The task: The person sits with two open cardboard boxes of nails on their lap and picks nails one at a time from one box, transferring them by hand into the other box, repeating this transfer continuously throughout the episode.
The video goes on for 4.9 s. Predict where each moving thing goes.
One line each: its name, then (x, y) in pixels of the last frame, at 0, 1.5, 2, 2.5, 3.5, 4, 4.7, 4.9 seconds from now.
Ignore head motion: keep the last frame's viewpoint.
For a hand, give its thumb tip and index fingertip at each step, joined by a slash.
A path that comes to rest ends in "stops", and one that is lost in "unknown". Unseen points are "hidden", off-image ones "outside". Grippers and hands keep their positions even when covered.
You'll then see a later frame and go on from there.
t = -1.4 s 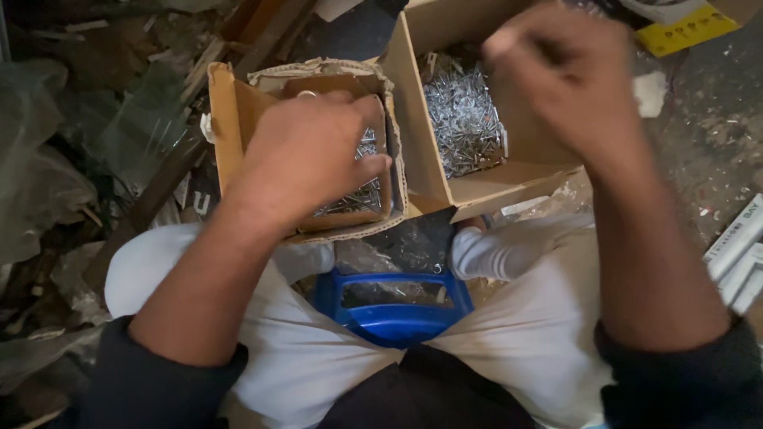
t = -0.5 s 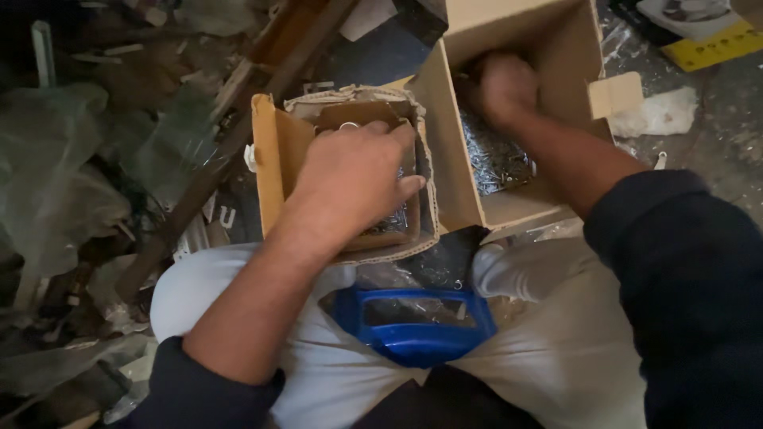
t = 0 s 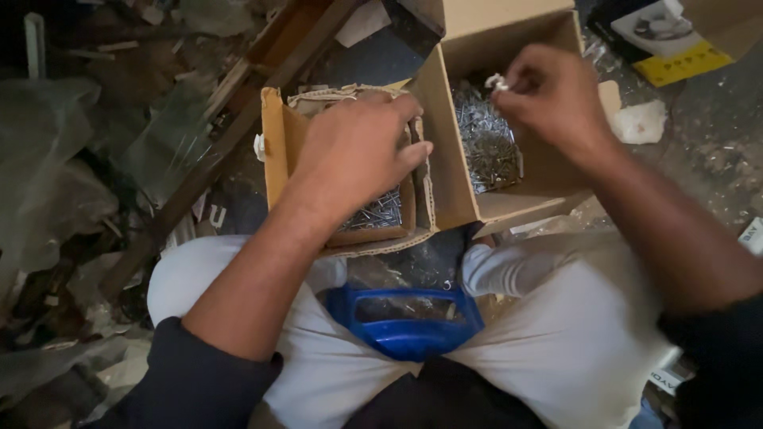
small white plastic piece: (496, 82) (480, 176) hidden hidden hidden hidden hidden hidden
left hand: (421, 144)/(408, 107) (445, 184)/(449, 174) unknown
right hand: (493, 89)/(509, 84) (531, 200)/(526, 188) (533, 248)/(534, 233) (647, 127)/(646, 120) (488, 196)/(493, 194) (499, 199)/(491, 193) (527, 199)/(526, 188) (557, 182)/(565, 171)

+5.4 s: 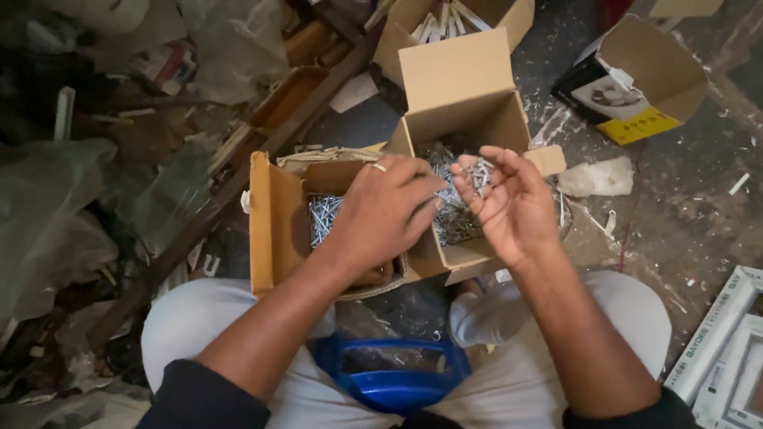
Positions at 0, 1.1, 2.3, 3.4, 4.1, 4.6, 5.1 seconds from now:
handful of steel nails: (478, 175) (478, 183) (461, 191) (468, 198) (472, 190) stops
left hand: (437, 206)/(444, 183) (471, 201)/(463, 190) (433, 195)/(435, 172) (454, 199)/(455, 186) (420, 187)/(422, 178) (459, 231)/(459, 207) (455, 232)/(453, 212)
right hand: (511, 157)/(488, 155) (522, 168)/(481, 155) (508, 175)/(466, 166) (515, 176)/(466, 167) (518, 177)/(475, 166) stops

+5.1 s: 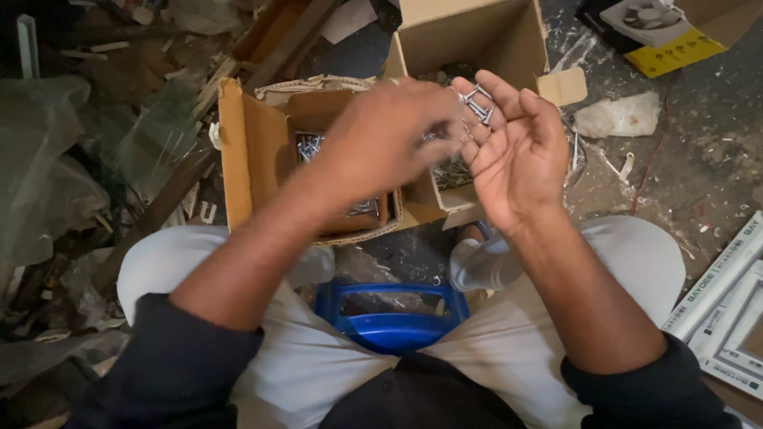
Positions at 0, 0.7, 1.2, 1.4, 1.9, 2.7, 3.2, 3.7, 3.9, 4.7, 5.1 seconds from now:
handful of steel nails: (477, 105) (465, 123) (461, 127) (457, 128) (520, 103) (476, 130) (489, 121) (460, 125) (464, 127) (478, 134) (485, 138)
left hand: (456, 150)/(455, 127) (442, 126)/(459, 89) (442, 129)/(442, 119) (442, 136)/(440, 121) (363, 136)/(367, 128) (456, 123)/(455, 116) (347, 156)/(330, 135) (455, 140)/(453, 120) (457, 137)/(455, 132) (463, 155)/(443, 135) (396, 137)/(394, 130)
right hand: (531, 92)/(481, 75) (486, 111)/(458, 83) (458, 135)/(457, 89) (454, 136)/(455, 92) (540, 90)/(546, 58) (495, 98)/(478, 87) (510, 94)/(497, 86) (475, 111)/(473, 104) (466, 117)/(466, 106) (470, 113)/(481, 114) (518, 90)/(494, 104)

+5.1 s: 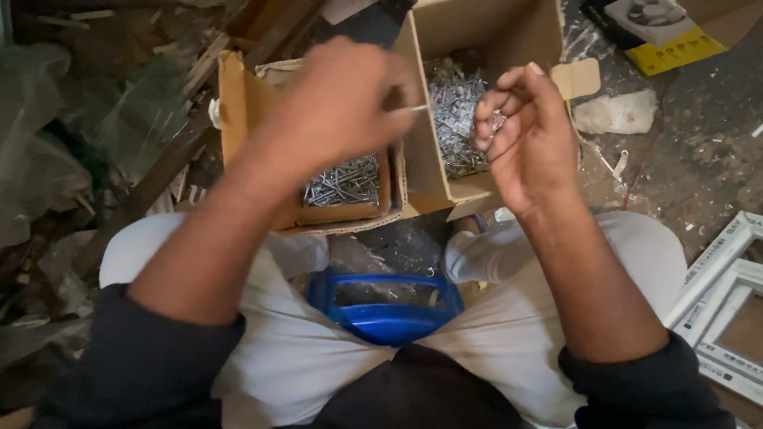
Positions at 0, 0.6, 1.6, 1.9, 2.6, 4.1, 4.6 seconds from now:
left hand: (408, 114)/(406, 107) (344, 149)/(342, 122) (433, 200)/(434, 158) (438, 197)/(439, 153) (431, 198)/(438, 147) (494, 94)/(503, 77) (483, 104)/(496, 63)
right hand: (535, 70)/(509, 84) (590, 55)/(536, 40) (477, 170)/(478, 156) (482, 169)/(481, 155) (491, 151)/(489, 145) (534, 73)/(521, 70) (545, 83)/(515, 71)

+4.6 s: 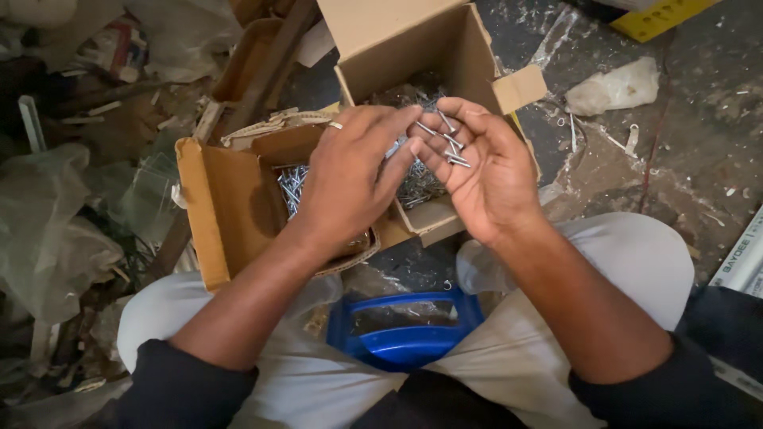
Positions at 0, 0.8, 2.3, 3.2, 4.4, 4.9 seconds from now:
handful of steel nails: (448, 141) (460, 154) (446, 167) (462, 157) (450, 157) (437, 165)
left hand: (413, 150)/(415, 110) (333, 193)/(339, 179) (429, 204)/(418, 169) (341, 178)/(326, 157) (352, 173)/(349, 144) (410, 205)/(420, 195)
right hand: (477, 112)/(447, 105) (468, 118)/(455, 112) (483, 119)/(443, 115) (501, 115)/(459, 105) (503, 115)/(455, 106) (490, 128)/(437, 117)

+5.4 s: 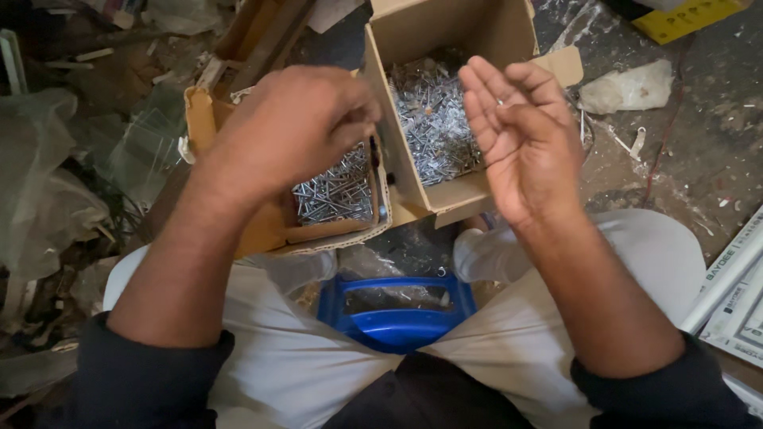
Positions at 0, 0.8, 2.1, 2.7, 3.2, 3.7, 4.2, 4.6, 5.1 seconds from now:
left hand: (367, 132)/(361, 118) (432, 159)/(434, 144) (412, 207)/(419, 157) (411, 214)/(401, 176) (409, 221)/(402, 178) (414, 226)/(406, 181) (414, 223)/(403, 184) (411, 229)/(403, 190) (418, 230)/(410, 194)
right hand: (503, 104)/(512, 68) (497, 121)/(476, 54) (485, 169)/(478, 153) (484, 169)/(463, 152) (474, 159)/(477, 157) (475, 172)/(470, 168) (490, 187)/(495, 182) (487, 189)/(490, 187) (480, 207)/(484, 202)

